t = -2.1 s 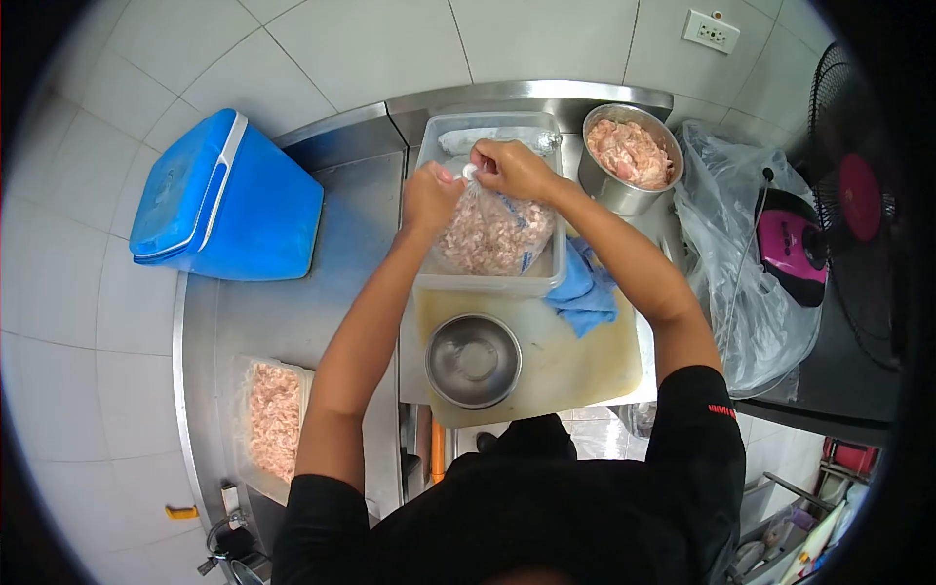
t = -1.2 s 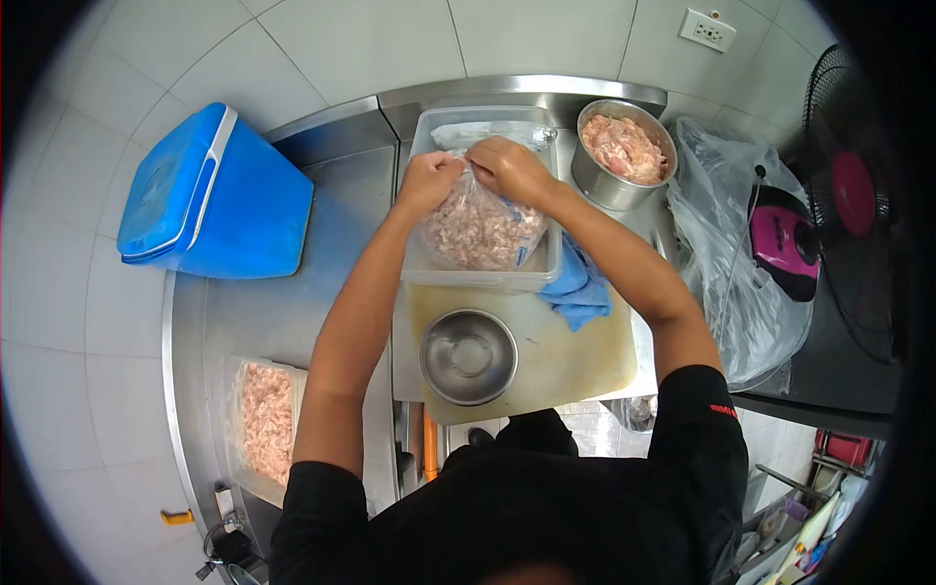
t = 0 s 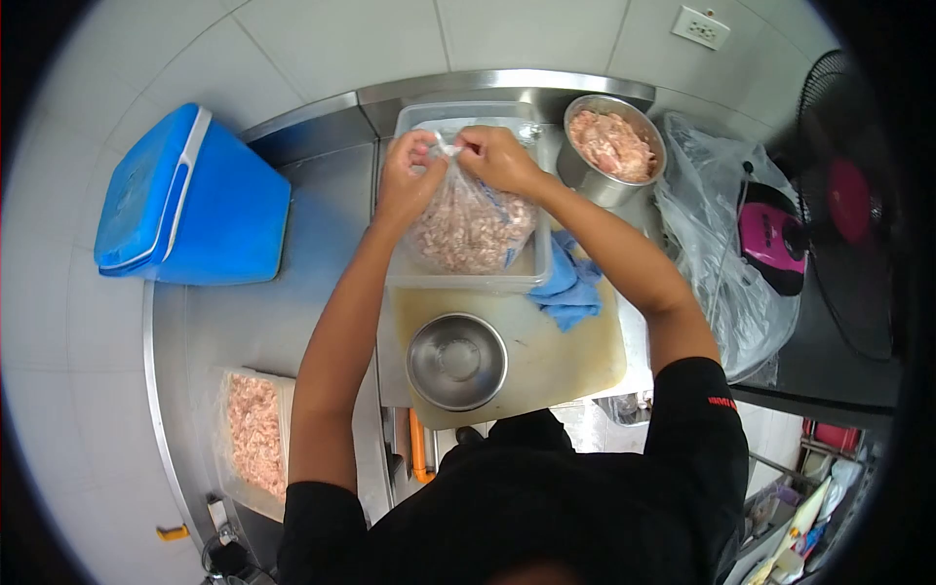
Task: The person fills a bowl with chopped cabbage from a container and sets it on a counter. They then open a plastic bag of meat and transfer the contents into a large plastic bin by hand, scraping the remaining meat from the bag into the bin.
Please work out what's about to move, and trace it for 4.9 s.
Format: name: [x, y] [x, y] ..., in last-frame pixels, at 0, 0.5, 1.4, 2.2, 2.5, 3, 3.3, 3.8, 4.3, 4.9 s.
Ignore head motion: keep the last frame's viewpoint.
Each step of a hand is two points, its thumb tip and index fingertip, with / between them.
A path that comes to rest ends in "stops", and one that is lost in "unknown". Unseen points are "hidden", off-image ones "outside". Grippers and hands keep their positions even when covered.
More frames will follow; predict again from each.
small stainless steel bowl: [456, 361] [456, 361] [456, 361] [456, 361] [456, 361] [456, 361] [456, 361] [457, 361] [367, 379] [394, 376]
clear plastic bag of chopped meat: [471, 216] [477, 225] [471, 225] [459, 212] [450, 213] [449, 252] [445, 251] [454, 221] [454, 216] [453, 211]
left hand: [442, 157]/[440, 145] [448, 155]/[449, 150] [446, 147]/[445, 156] [413, 142]/[406, 145] [375, 160]/[371, 147] [384, 269]/[403, 267] [380, 314]/[383, 292] [418, 375]/[412, 365] [339, 408]/[333, 400] [367, 400]/[362, 402]
right hand: [465, 154]/[469, 151] [479, 162]/[480, 155] [472, 167]/[466, 156] [453, 135]/[467, 99] [475, 170]/[473, 154] [438, 179]/[453, 183] [478, 230]/[485, 223] [429, 199]/[444, 182] [477, 220]/[473, 191] [507, 233]/[496, 200]

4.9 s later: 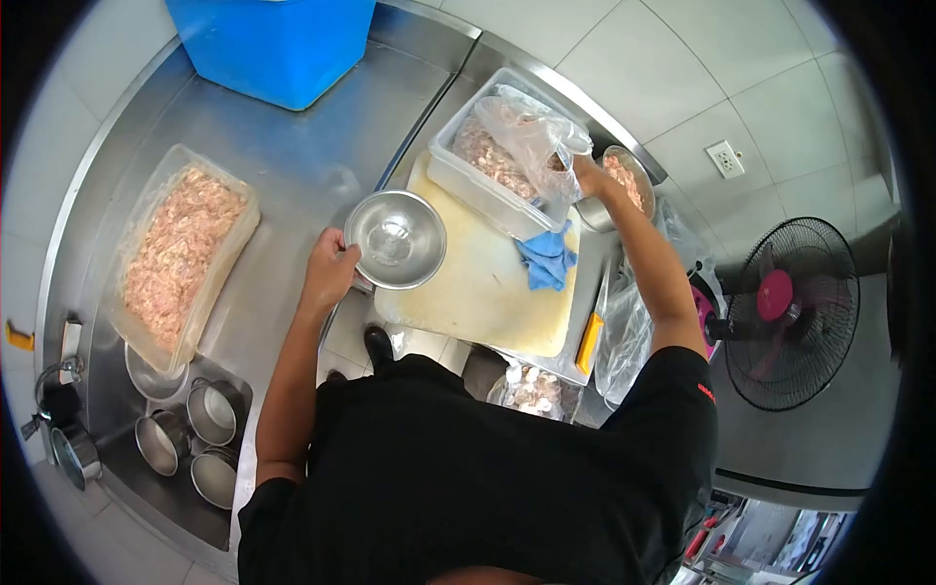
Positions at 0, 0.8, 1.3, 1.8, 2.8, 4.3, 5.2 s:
small stainless steel bowl: [395, 240] [434, 244] [449, 247] [429, 251] [467, 238] [477, 251] [484, 254]
left hand: [357, 248]/[349, 248] [395, 248]/[385, 249] [410, 252]/[401, 253] [393, 259]/[382, 259] [437, 239]/[429, 242] [446, 252]/[441, 254] [457, 251]/[449, 252]
right hand: [547, 186]/[547, 163] [542, 164]/[544, 153] [543, 153]/[550, 147] [535, 122]/[533, 129] [531, 144]/[530, 127] [530, 137]/[525, 130] [548, 166]/[546, 152]

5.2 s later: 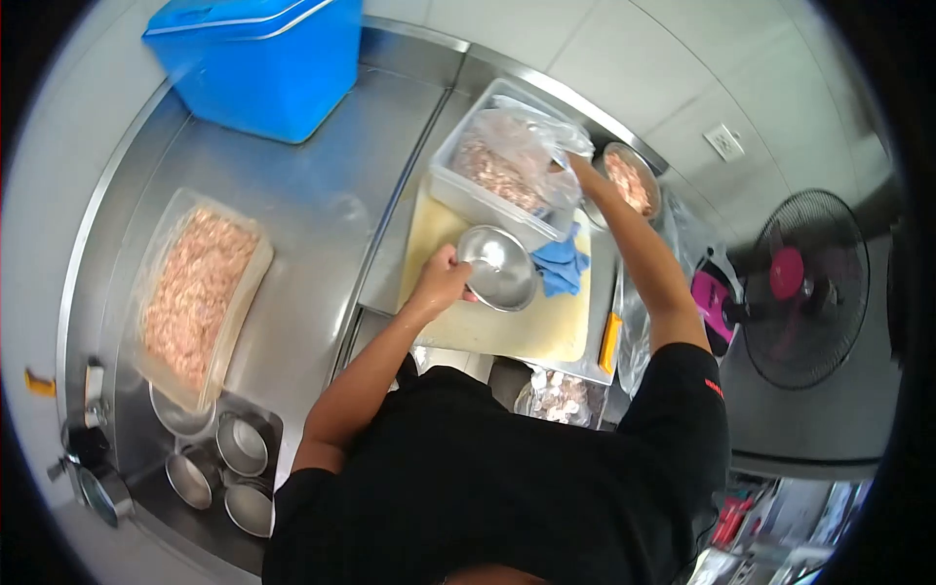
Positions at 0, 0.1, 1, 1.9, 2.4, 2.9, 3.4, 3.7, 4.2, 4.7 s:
small stainless steel bowl: [497, 268] [499, 269] [503, 270] [491, 261] [518, 282] [523, 285] [517, 276] [516, 270] [518, 279] [514, 286]
handful of chopped meat: hidden hidden hidden hidden hidden hidden [569, 139] [570, 126] [504, 276] [508, 292]
left hand: [470, 269]/[463, 270] [470, 269]/[463, 270] [472, 271]/[464, 272] [461, 267]/[455, 268] [488, 279]/[481, 282] [495, 286]/[484, 286] [485, 277]/[477, 279] [482, 272]/[477, 273] [491, 281]/[485, 283] [483, 285]/[474, 287]
right hand: [551, 172]/[547, 159] [542, 171]/[541, 154] [526, 143]/[534, 135] [537, 173]/[536, 157] [534, 164]/[541, 155] [542, 153]/[544, 150] [563, 127]/[563, 140] [573, 113]/[567, 121] [505, 271]/[508, 271] [546, 285]/[541, 277]

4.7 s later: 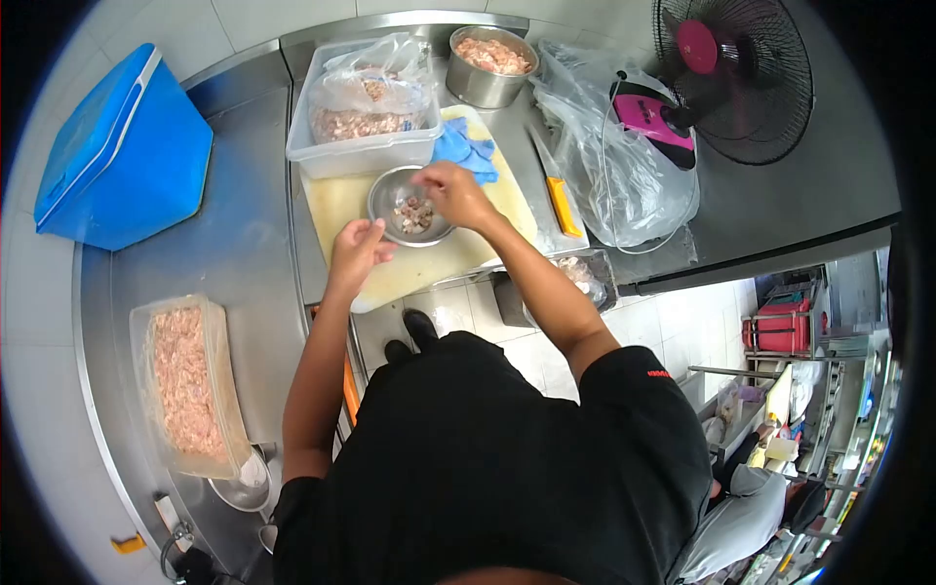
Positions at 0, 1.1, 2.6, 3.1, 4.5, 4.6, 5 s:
clear plastic bag of chopped meat: [369, 99] [359, 98] [334, 90] [335, 96] [343, 84] [341, 90] [352, 105]
knife with a yellow-orange handle: [554, 180] [479, 69] [361, 92] [385, 52] [500, 124] hidden hidden
left hand: [381, 223]/[378, 230] [316, 137]/[314, 131] [292, 133]/[294, 127] [283, 131]/[286, 119] [287, 138]/[257, 121] [298, 130]/[273, 128] [294, 75]/[289, 63]
right hand: [438, 187]/[429, 183] [496, 82]/[491, 73] [354, 99]/[354, 97] [384, 56]/[383, 55] [492, 109]/[487, 96] [419, 75]/[410, 69] [318, 88]/[313, 88]

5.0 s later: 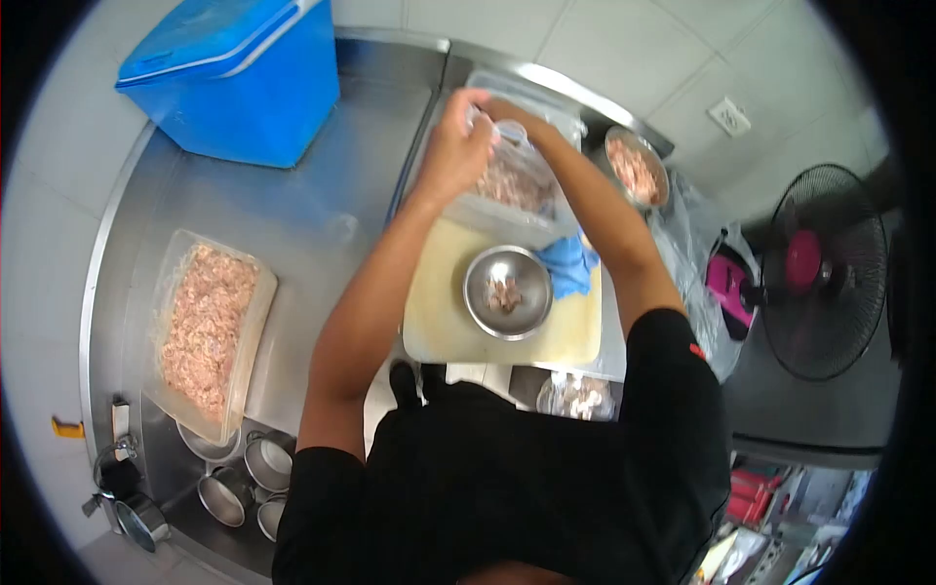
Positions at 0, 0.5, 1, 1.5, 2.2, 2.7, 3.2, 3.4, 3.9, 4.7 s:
small stainless steel bowl: [507, 292] [507, 292] [507, 292] [507, 292] [507, 292] [503, 294] [490, 310] [494, 324] [580, 405] [672, 571]
clear plastic bag of chopped meat: [509, 168] [509, 169] [512, 165] [511, 165] [504, 155] [510, 146] stops
handful of chopped meat: hidden hidden [477, 118] [484, 123] [532, 235] [496, 291] hidden hidden hidden hidden
left hand: [488, 121]/[487, 101] [464, 144]/[461, 125] [464, 143]/[462, 127] [459, 151]/[459, 133] [447, 195]/[428, 177] [475, 300]/[467, 300] [455, 318]/[456, 311] [459, 332]/[459, 324] [547, 400]/[547, 393] [626, 538]/[624, 530]
right hand: [475, 123]/[469, 118] [466, 138]/[467, 117] [474, 126]/[476, 121] [479, 127]/[488, 122] [515, 226]/[519, 232] [505, 295]/[503, 278] [510, 309]/[504, 293] [501, 329]/[499, 313] [597, 414]/[594, 405] [656, 578]/[653, 575]

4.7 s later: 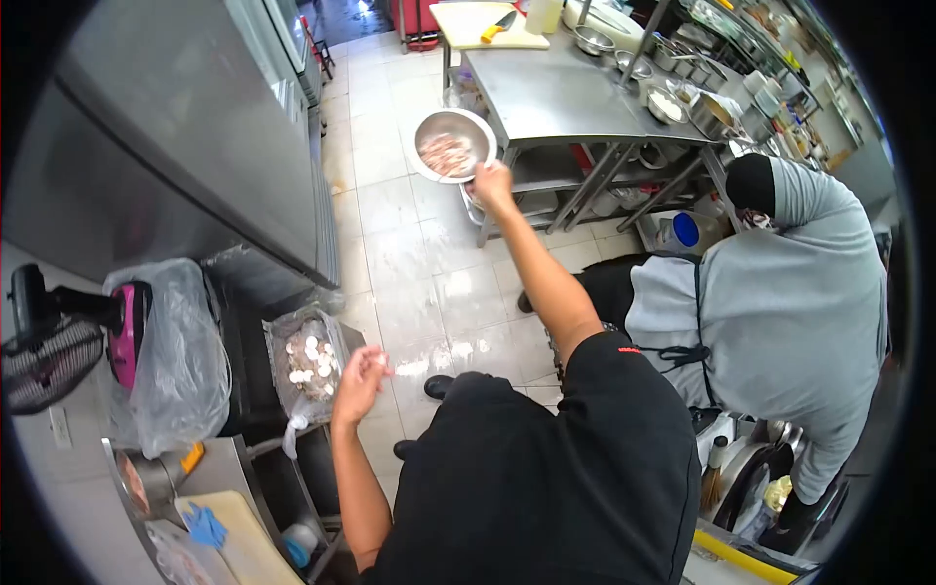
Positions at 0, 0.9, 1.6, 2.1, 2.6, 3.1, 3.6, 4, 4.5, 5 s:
small stainless steel bowl: [453, 145] [573, 92] [572, 92] [611, 87] stops
left hand: [374, 365]/[373, 357] [349, 393]/[351, 393] [366, 402]/[368, 404] [365, 402]/[366, 404] [353, 473]/[356, 467] [358, 544]/[361, 537] [319, 572]/[325, 558] [336, 583]/[313, 571] outside [342, 563]/[324, 544]
right hand: [479, 162]/[477, 168] [519, 146]/[509, 152] [576, 107]/[571, 109] [506, 132]/[504, 138] [443, 333]/[443, 329] [356, 377]/[362, 376] [387, 411]/[381, 399] [338, 426]/[328, 422] [262, 553]/[268, 540] [273, 476]/[280, 468]

